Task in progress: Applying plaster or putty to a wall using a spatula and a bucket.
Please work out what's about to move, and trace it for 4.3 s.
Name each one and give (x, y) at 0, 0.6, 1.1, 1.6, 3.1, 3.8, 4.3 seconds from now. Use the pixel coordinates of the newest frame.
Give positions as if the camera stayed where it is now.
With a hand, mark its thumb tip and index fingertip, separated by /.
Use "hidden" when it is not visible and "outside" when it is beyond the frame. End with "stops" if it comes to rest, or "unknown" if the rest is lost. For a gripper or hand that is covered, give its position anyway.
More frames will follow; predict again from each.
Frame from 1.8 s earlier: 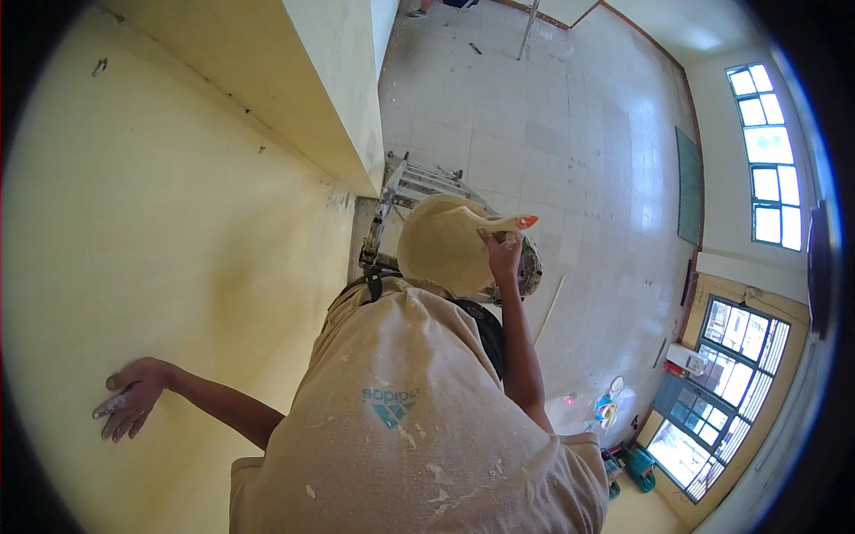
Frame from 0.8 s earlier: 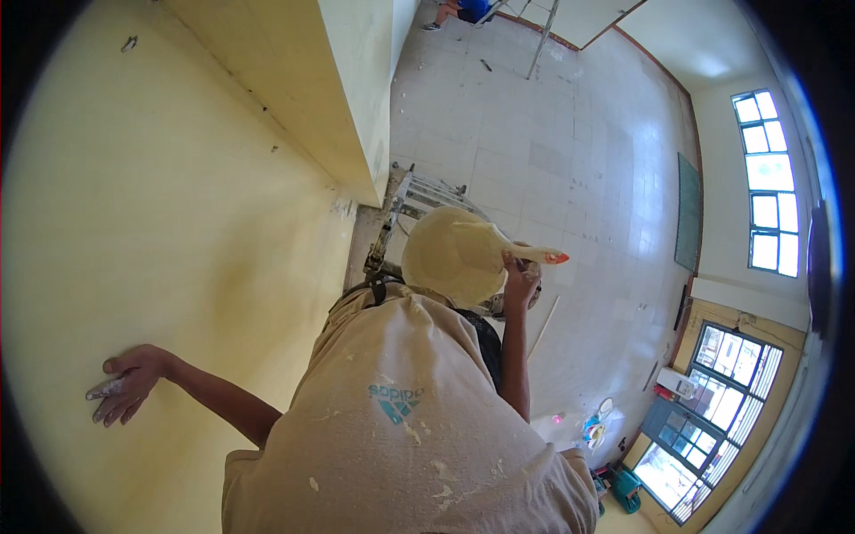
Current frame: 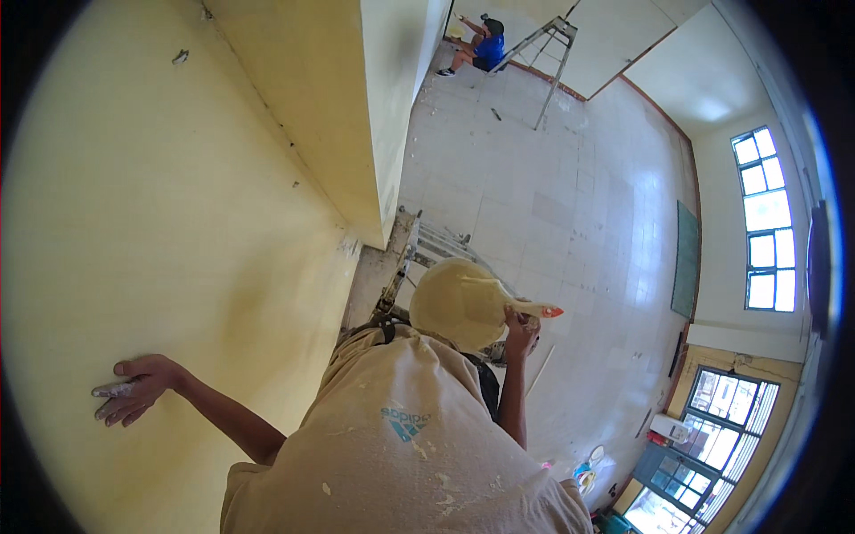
wide paintbrush with orange-tipped handle: (505, 303) (504, 294) outside hidden hidden hidden outside
right hand: (509, 309)/(517, 303) (508, 299)/(516, 293) outside unknown

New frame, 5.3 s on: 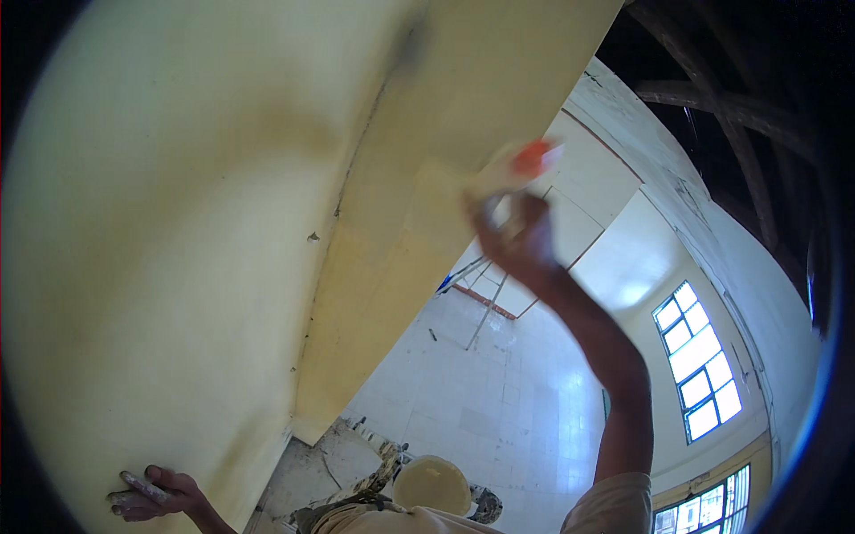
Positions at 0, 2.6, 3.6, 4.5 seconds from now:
wide paintbrush with orange-tipped handle: (489, 179) (414, 321) (362, 353) (344, 349)
right hand: (472, 202)/(482, 197) (429, 327)/(419, 311) (378, 357)/(373, 346) (352, 364)/(344, 348)

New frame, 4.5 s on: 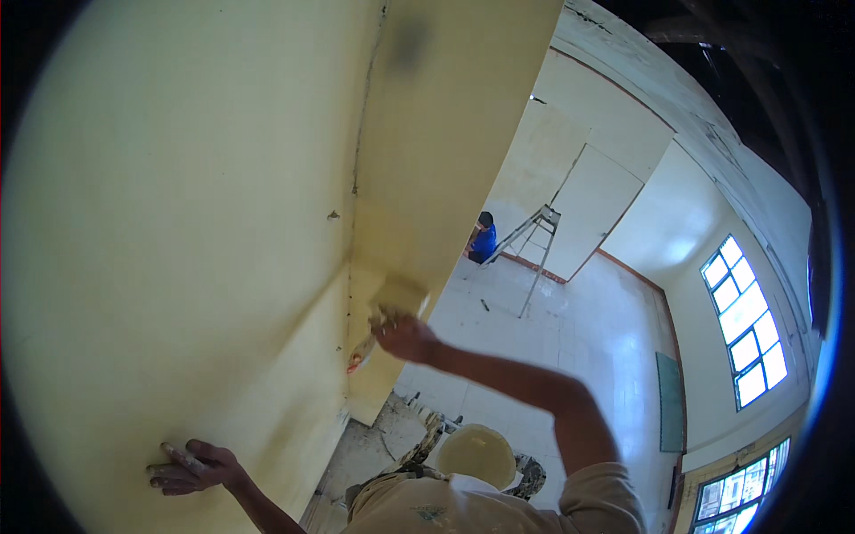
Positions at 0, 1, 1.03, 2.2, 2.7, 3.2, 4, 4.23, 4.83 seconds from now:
wide paintbrush with orange-tipped handle: (383, 318) (590, 315) (608, 298) outside (446, 284) (490, 290) (517, 195) (612, 63) (567, 202)
right hand: (392, 332)/(383, 317) (601, 334)/(607, 317) (617, 319)/(628, 301) outside (450, 300)/(438, 285) (510, 306)/(514, 288) (563, 177)/(563, 163) (603, 84)/(611, 59) (574, 210)/(574, 197)

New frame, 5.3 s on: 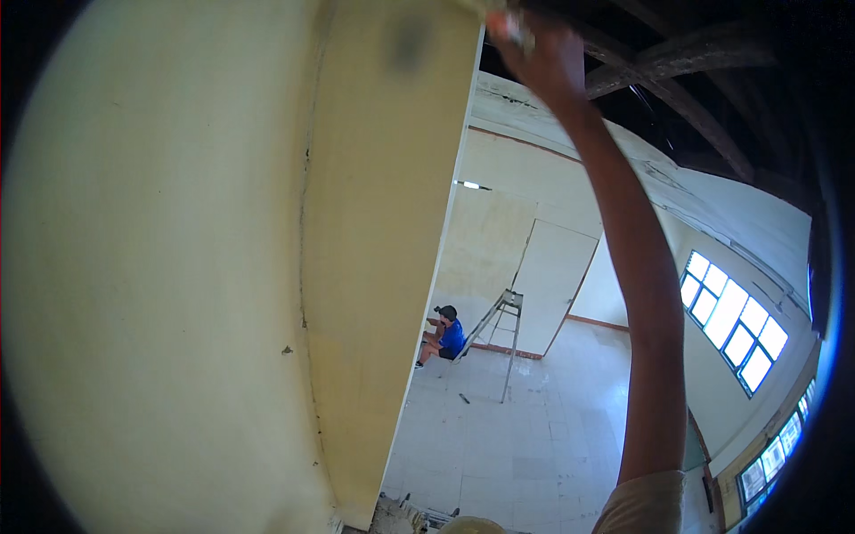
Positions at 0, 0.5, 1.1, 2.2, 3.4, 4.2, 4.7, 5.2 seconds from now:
wide paintbrush with orange-tipped handle: (500, 19) (420, 451) (428, 403) (382, 459) (373, 380) hidden hidden (406, 77)
right hand: (507, 47)/(512, 21) (436, 460)/(432, 452) (443, 417)/(429, 406) (394, 468)/(386, 460) (381, 398)/(376, 381) (405, 154)/(411, 138) outside (431, 87)/(413, 66)

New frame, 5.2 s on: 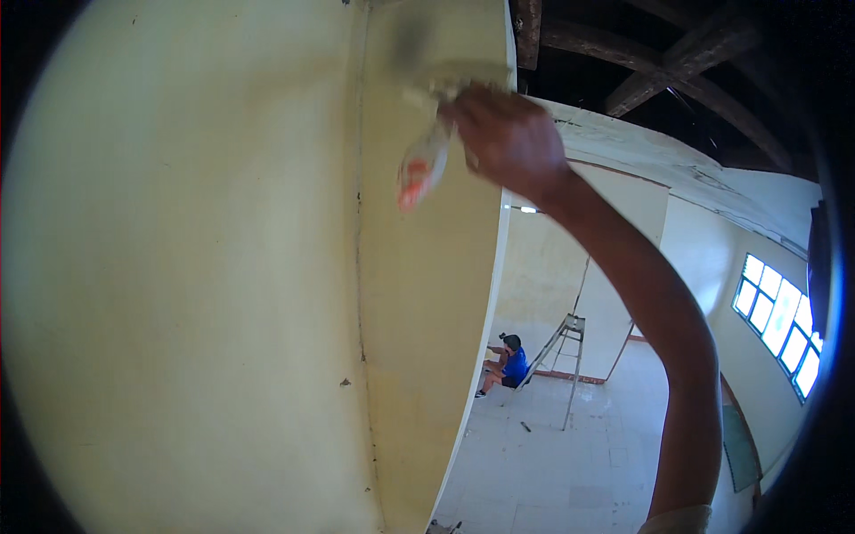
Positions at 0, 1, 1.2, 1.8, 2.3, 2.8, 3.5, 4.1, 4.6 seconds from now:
wide paintbrush with orange-tipped handle: (445, 117) (446, 233) (446, 249) (466, 511) outside outside outside stops
right hand: (471, 125)/(450, 106) (482, 24)/(485, 4) (463, 254)/(462, 234) (470, 520)/(472, 510) outside outside outside stops

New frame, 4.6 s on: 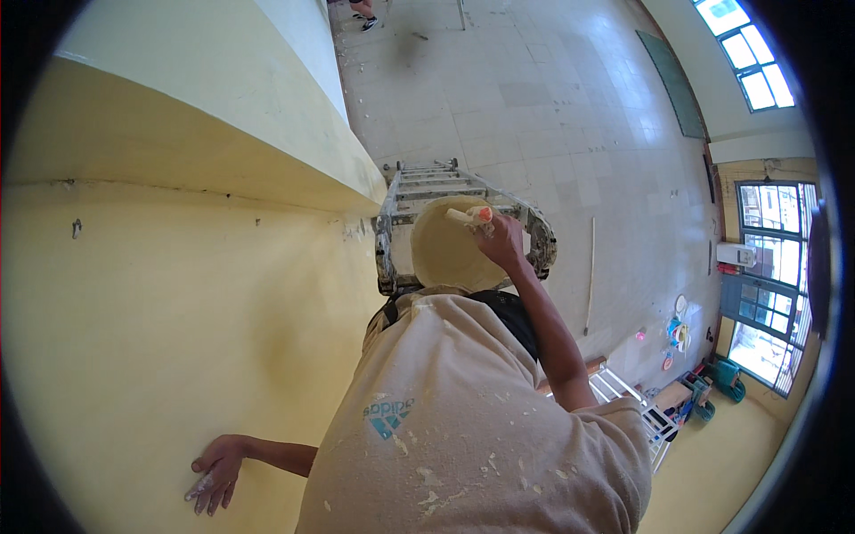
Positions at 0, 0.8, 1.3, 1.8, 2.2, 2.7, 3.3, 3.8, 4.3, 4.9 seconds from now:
wide paintbrush with orange-tipped handle: (470, 219) (485, 210) (506, 226) (511, 231) (511, 82) hidden hidden hidden hidden hidden
right hand: (477, 229)/(477, 216) (488, 221)/(498, 214) (518, 222)/(516, 218) (507, 223)/(519, 211) (549, 80)/(555, 54) unknown

